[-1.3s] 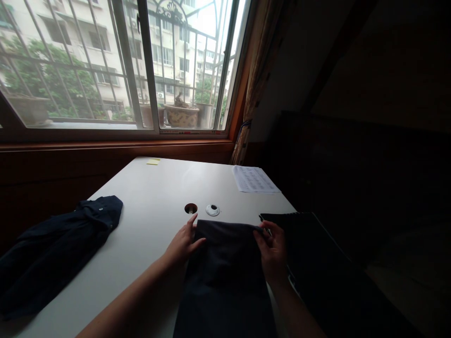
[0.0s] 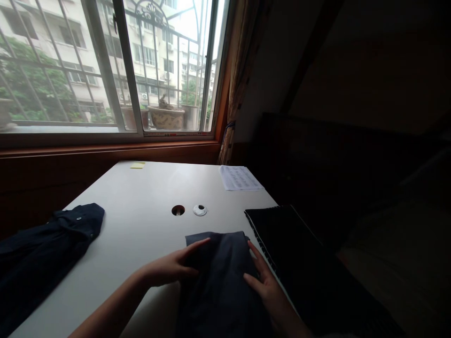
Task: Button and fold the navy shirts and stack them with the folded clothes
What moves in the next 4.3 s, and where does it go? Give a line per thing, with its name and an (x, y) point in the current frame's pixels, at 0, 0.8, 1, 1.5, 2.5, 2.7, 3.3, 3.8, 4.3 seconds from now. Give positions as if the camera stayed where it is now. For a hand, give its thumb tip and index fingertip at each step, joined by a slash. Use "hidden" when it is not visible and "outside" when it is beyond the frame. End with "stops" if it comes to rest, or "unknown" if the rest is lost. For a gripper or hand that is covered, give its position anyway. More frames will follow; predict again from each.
folded slate-navy garment: (220, 284) (292, 248) (293, 248) (304, 249) (307, 262) (312, 262) (297, 259) (297, 255) (308, 257)
left hand: (198, 276)/(209, 240) (266, 222)/(251, 207) (266, 234)/(249, 221) (292, 260)/(282, 236) (312, 317)/(318, 304) (307, 311)/(307, 293) (252, 212)/(248, 208) (251, 207)/(248, 203) (280, 265)/(293, 260)
right hand: (247, 271)/(251, 243) (307, 222)/(314, 212) (310, 233)/(316, 227) (328, 241)/(328, 230) (355, 275)/(347, 262) unknown

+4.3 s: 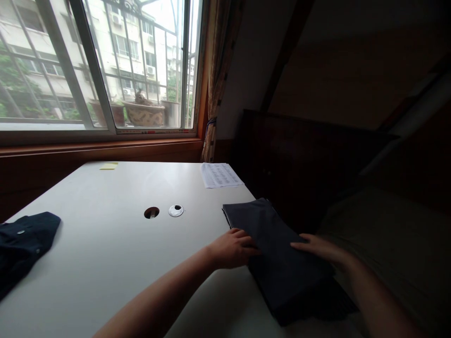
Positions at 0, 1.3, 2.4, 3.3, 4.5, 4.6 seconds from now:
navy button-up shirt: (21, 249) (21, 249) (21, 249) (21, 249) outside outside
left hand: (250, 261)/(262, 254) (280, 309)/(296, 300) (243, 240)/(241, 223) (222, 254)/(223, 234) outside outside

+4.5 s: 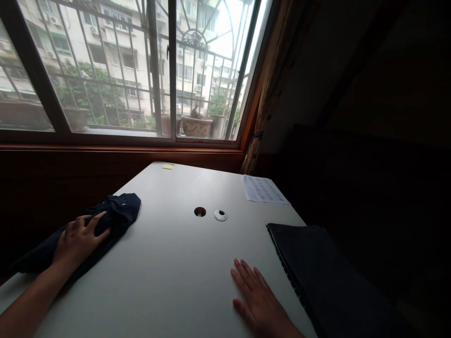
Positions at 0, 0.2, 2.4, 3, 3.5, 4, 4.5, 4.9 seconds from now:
navy button-up shirt: (83, 238) (83, 238) (211, 267) (189, 257) (172, 250) (175, 255) (183, 246) (182, 243)
left hand: (111, 228)/(104, 216) (105, 227)/(104, 218) (181, 290)/(191, 288) unknown
right hand: (235, 304)/(230, 272) (229, 296)/(225, 266) unknown

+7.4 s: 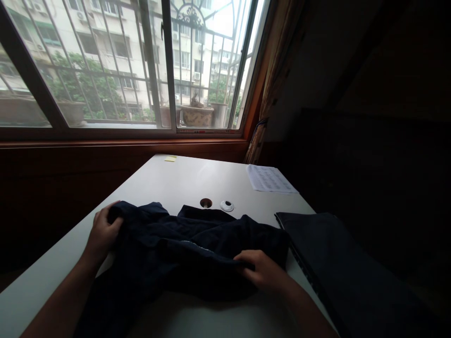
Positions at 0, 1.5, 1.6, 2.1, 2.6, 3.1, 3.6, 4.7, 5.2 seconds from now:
navy button-up shirt: (183, 255) (210, 242) (210, 241) (213, 243) (186, 271) (185, 272) (184, 281) (178, 297) (186, 275)
left hand: (125, 216)/(120, 205) (177, 200)/(180, 186) (179, 199)/(184, 185) (218, 300)/(224, 298) (139, 232)/(155, 228) (127, 288)/(125, 274) (104, 262)/(109, 247) unknown
right hand: (240, 266)/(233, 266) (215, 252)/(214, 228) (221, 249)/(222, 227) (249, 244)/(239, 239) outside (214, 219)/(211, 210) (246, 253)/(247, 252) (260, 315)/(244, 298) unknown

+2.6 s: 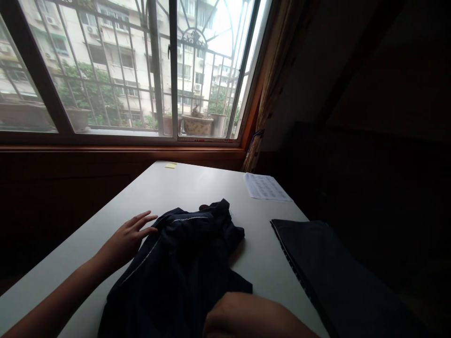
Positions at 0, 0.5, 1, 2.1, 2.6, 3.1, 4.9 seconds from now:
navy button-up shirt: (187, 272) (185, 275) (184, 283) (180, 296) (187, 275) (193, 259) (188, 272)
left hand: (142, 235)/(157, 232) (129, 289)/(126, 276) (108, 264)/(113, 249) unknown
right hand: (215, 336)/outside (213, 224)/(210, 215) (243, 257)/(243, 256) (254, 310)/(240, 297) unknown

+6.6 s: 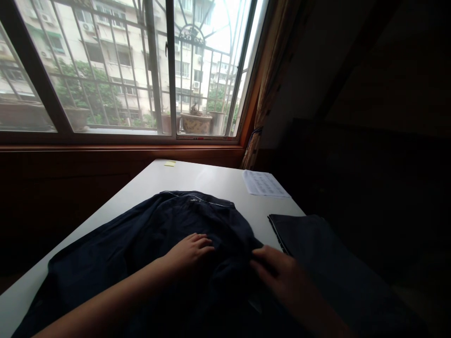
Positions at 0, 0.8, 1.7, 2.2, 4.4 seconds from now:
navy button-up shirt: (173, 265) (163, 260) (186, 259) (178, 261) (204, 255)
left hand: (204, 260)/(216, 252) (235, 236)/(232, 222) (210, 182)/(208, 182) (198, 192)/(196, 190) (151, 315)/(173, 277)

